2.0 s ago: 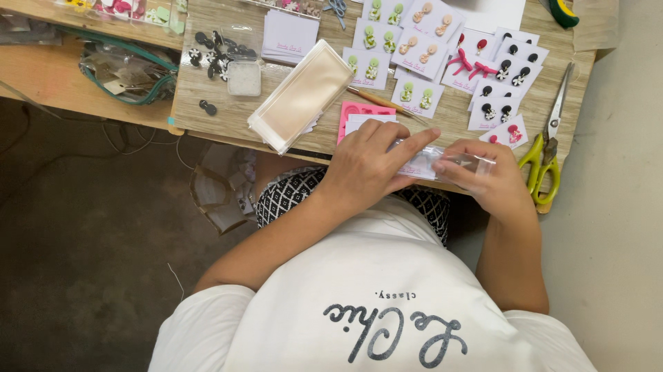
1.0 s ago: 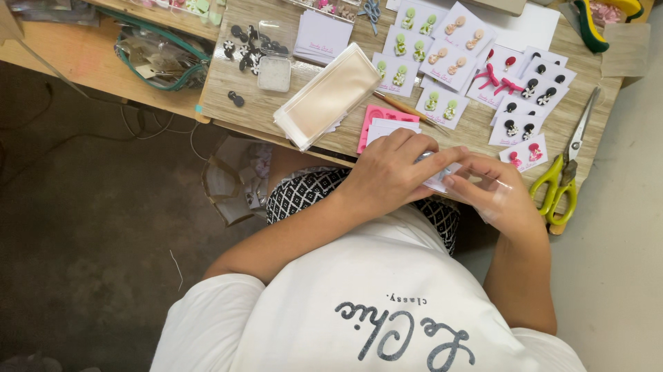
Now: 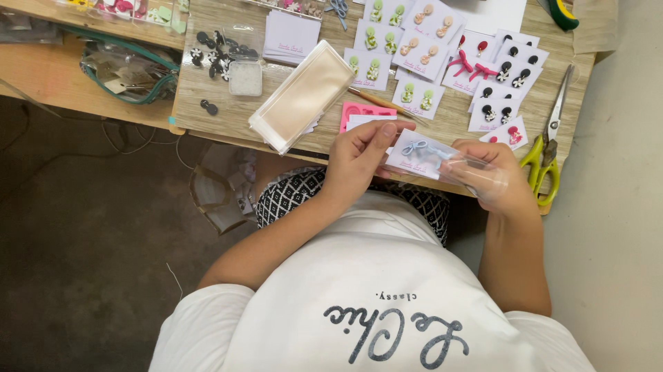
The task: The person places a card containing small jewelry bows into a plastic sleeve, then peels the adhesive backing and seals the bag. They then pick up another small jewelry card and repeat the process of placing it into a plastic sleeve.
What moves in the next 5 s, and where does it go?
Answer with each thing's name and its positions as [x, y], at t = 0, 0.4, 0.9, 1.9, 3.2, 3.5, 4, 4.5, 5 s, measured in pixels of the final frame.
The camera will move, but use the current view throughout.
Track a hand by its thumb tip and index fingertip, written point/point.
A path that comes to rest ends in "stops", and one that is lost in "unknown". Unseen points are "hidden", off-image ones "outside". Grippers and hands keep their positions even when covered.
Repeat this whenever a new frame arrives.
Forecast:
white card with blue bow earrings: [421, 154] [414, 153] [415, 156] [406, 147] [404, 144] [402, 145] [403, 144] [400, 151] [389, 150]
clear plastic sleeve: [446, 165] [439, 163] [442, 166] [431, 156] [431, 153] [430, 153] [430, 152] [426, 159] [412, 157]
left hand: [391, 125]/[406, 121] [383, 124]/[401, 123] [382, 125]/[400, 126] [373, 122]/[393, 122] [366, 120]/[384, 124] [365, 124]/[383, 124] [366, 122]/[386, 117] [366, 128]/[384, 122] [363, 132]/[375, 125]
right hand: [445, 168]/[451, 172] [441, 160]/[443, 144] [447, 158]/[458, 149] [449, 169]/[446, 150] [482, 199]/[457, 167] [459, 201]/[439, 162] [461, 198]/[443, 163] [460, 202]/[437, 164] [458, 190]/[434, 160]

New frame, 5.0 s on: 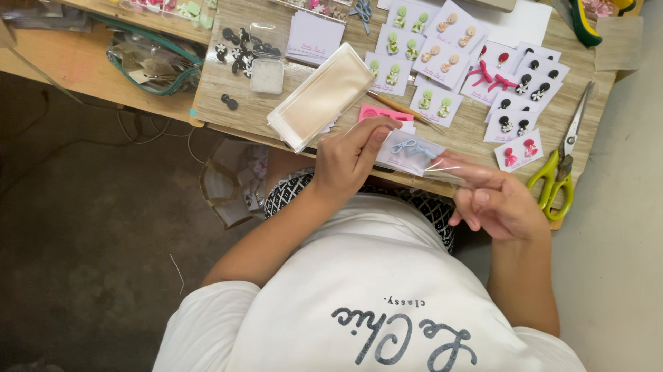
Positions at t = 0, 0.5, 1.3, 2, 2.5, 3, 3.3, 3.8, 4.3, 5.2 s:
white card with blue bow earrings: [408, 153] [413, 153] [416, 155] [430, 152] [433, 149] [433, 151] [434, 152] [426, 153] [406, 182] [403, 201]
clear plastic sleeve: [431, 161] [435, 162] [440, 166] [447, 158] [450, 154] [453, 155] [453, 156] [451, 157] [424, 181] [419, 189]
left hand: [384, 133]/[396, 127] [386, 130]/[400, 121] [387, 124]/[399, 132] [390, 129]/[403, 126] [390, 124]/[406, 127] [385, 123]/[403, 128] [387, 123]/[404, 128] [385, 123]/[405, 126] [412, 135]/[426, 151] [438, 144]/[465, 182]
right hand: [475, 198]/[451, 166] [478, 191]/[448, 165] [474, 208]/[447, 184] [482, 190]/[460, 166] [478, 174]/[463, 158] [487, 170]/[481, 159] [489, 175]/[484, 163] [486, 174]/[481, 164] [471, 186]/[461, 178] [457, 174]/[445, 175]

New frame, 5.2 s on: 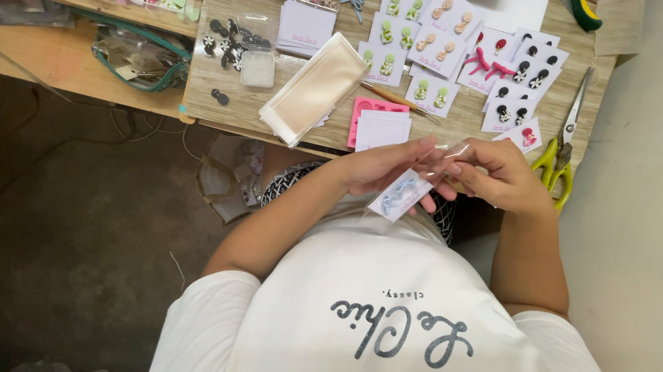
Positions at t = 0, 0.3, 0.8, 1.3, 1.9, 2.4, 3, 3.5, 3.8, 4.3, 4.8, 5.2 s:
white card with blue bow earrings: [400, 195] [400, 194] [394, 196] [391, 198] [383, 197] [389, 197] [383, 194] [434, 125] [414, 133] stops
clear plastic sleeve: [415, 183] [412, 182] [402, 188] [398, 191] [397, 190] [400, 188] [393, 189] [461, 129] [445, 141] [441, 149] stops
left hand: [434, 137]/[463, 175] [436, 135]/[459, 134] [445, 133]/[445, 145] [438, 123]/[445, 134] [445, 131]/[454, 139] [444, 124]/[451, 134] [441, 120]/[449, 128] [410, 104]/[434, 95] [394, 103]/[417, 106] [394, 109]/[417, 111] [389, 107]/[414, 108] [386, 105]/[413, 107]
right hand: [454, 167]/[442, 168] [442, 166]/[427, 170] [434, 195]/[430, 169] [436, 191]/[440, 169] [437, 197]/[439, 177] [433, 192]/[437, 174] [432, 191]/[434, 172] [483, 137]/[494, 136] [522, 151]/[477, 140] [447, 165]/[449, 147] [454, 155]/[450, 151] [453, 156]/[447, 149]

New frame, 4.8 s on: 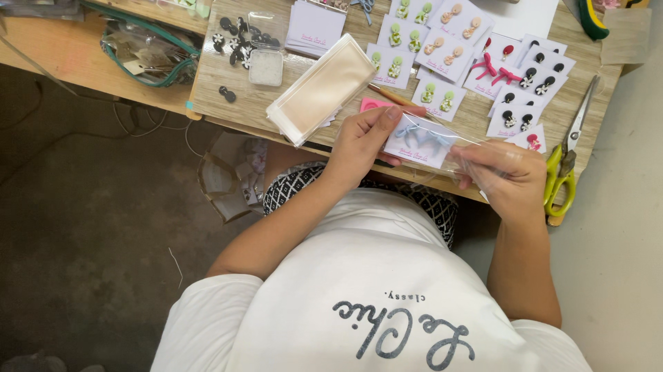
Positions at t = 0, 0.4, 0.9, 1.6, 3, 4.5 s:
white card with blue bow earrings: [421, 141] [419, 140] [411, 139] [411, 142] [430, 164] [414, 189]
clear plastic sleeve: [446, 151] [446, 151] [439, 151] [441, 153] [442, 133] [425, 170]
left hand: [399, 110]/[422, 111] [396, 107]/[422, 110] [388, 100]/[418, 105] [390, 100]/[416, 111] [428, 144]/[439, 117] [428, 154]/[445, 122]
right hand: [461, 160]/[457, 155] [459, 160]/[454, 153] [455, 163]/[446, 163] [458, 166]/[445, 161] [458, 138]/[458, 133] [455, 123]/[459, 118]

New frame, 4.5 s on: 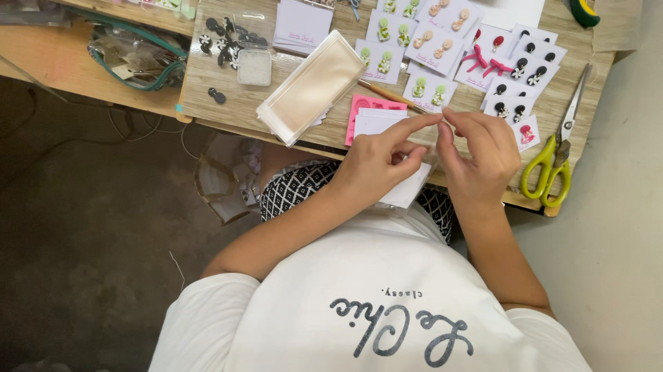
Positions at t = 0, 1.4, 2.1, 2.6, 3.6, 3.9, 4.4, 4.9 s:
white card with blue bow earrings: [405, 185] [375, 173] [373, 160] [372, 163] hidden hidden [383, 210] [409, 185]
clear plastic sleeve: [415, 165] [392, 156] [378, 147] [378, 148] [443, 210] [443, 216] [395, 201] [410, 182]
thin adhesive backing strip: hidden [465, 125] [435, 181] [422, 173] hidden hidden hidden hidden
left hand: [418, 149]/[433, 116] [391, 140]/[406, 116] [380, 121]/[391, 95] [381, 127]/[391, 102] [422, 196]/[430, 199] [425, 207]/[432, 212] [398, 178]/[406, 179] [415, 166]/[420, 146]
right hand: [444, 117]/[447, 111] [507, 114]/[506, 121] [445, 165]/[448, 163] [436, 163]/[440, 169] [442, 169]/[446, 134] [440, 173]/[433, 145] [497, 167]/[443, 155] [434, 165]/[435, 156]

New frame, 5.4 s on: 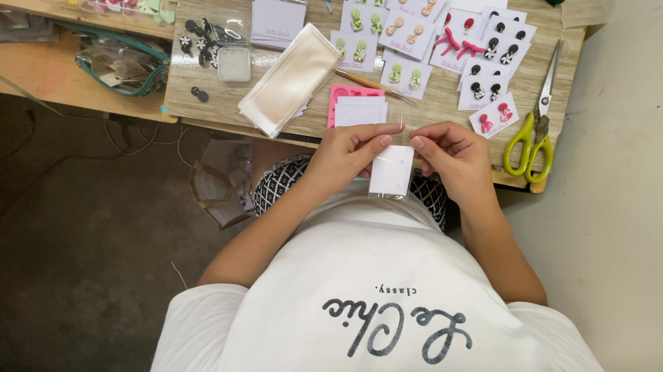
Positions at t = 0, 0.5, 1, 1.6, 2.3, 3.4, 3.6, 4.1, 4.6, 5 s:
white card with blue bow earrings: [392, 170] [400, 168] [398, 176] [392, 145] [387, 141] [388, 143] [389, 142] [386, 138] [380, 151] [347, 106]
clear plastic sleeve: [392, 163] [400, 167] [398, 176] [392, 148] [387, 143] [388, 143] [389, 142] [386, 138] [380, 151] [345, 104]
left hand: [389, 140]/[399, 127] [384, 149]/[395, 131] [378, 124]/[421, 153] [388, 133]/[417, 113] [375, 122]/[410, 107] [379, 123]/[413, 106] [381, 127]/[413, 107] [373, 114]/[408, 102] [347, 131]/[378, 137] [324, 166]/[332, 156]
right hand: [414, 140]/[415, 134] [421, 134]/[422, 126] [403, 146]/[399, 149] [412, 154]/[420, 150] [407, 141]/[417, 148] [406, 139]/[415, 128] [405, 141]/[417, 114] [394, 154]/[403, 120] [398, 159]/[393, 149] [368, 108]/[368, 100]

